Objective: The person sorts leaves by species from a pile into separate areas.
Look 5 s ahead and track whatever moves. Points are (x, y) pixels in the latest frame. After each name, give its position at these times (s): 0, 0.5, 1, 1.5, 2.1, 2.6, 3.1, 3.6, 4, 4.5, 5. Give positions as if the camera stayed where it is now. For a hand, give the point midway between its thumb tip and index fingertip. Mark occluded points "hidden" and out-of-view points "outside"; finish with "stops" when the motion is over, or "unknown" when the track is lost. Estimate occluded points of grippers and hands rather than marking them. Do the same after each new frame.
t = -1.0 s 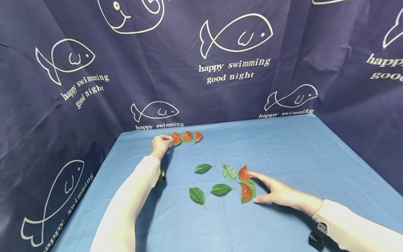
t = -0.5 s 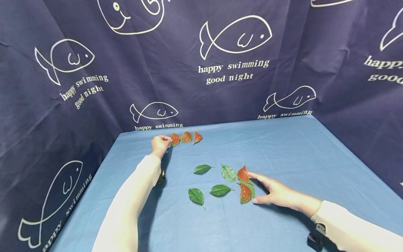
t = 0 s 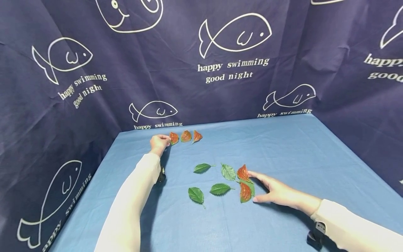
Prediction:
left hand: (173, 139) (173, 141) (172, 141) (179, 139) (195, 145) (221, 162) (235, 178) (244, 188) (248, 192) (245, 192) (241, 189)

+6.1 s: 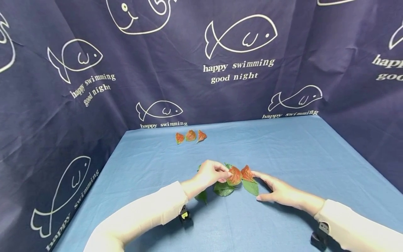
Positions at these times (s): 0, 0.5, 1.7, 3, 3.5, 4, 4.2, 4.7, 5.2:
red leaf with green edge: (234, 176) (219, 166) (205, 141) (212, 136) stops
left hand: (235, 175) (219, 166) (206, 141) (212, 136) (212, 134) (211, 133) (208, 131) (211, 127) (219, 130)

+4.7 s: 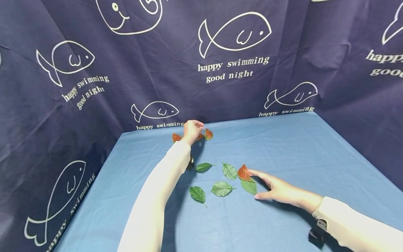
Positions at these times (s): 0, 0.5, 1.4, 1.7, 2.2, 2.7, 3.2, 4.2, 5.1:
broad red leaf: (244, 173) (244, 173) (244, 173) (244, 173) (244, 173) (245, 175) (246, 175) (235, 158) (210, 142)
left hand: (207, 127) (216, 129) (238, 143) (246, 153) (250, 166) (251, 170) (248, 169) (235, 153) (212, 138)

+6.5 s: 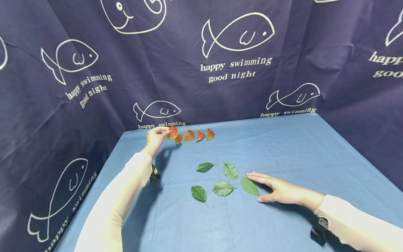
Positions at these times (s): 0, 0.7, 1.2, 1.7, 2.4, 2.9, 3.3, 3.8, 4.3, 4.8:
broad red leaf: (173, 132) (165, 132) (165, 134) (169, 138) stops
left hand: (173, 130) (164, 131) (164, 133) (168, 137) (166, 140) (166, 141) (163, 143) (161, 143) (169, 149) (184, 164)

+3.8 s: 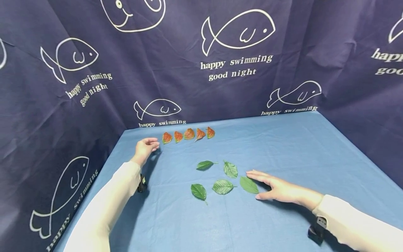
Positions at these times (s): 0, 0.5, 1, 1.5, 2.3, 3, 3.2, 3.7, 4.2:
left hand: (161, 142) (169, 147) (184, 162) (192, 173) (196, 182) stops

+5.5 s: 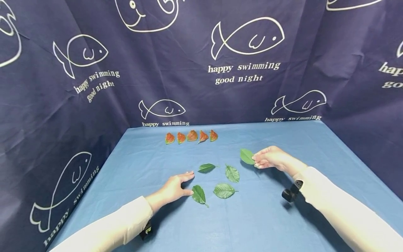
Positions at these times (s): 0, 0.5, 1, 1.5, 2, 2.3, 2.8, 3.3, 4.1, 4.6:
smooth light green leaf: (247, 157) (246, 147) (245, 140) (243, 144) stops
right hand: (256, 160) (255, 150) (253, 143) (252, 146) (256, 146) (256, 144) (254, 144) (247, 149) (235, 163) (237, 170)

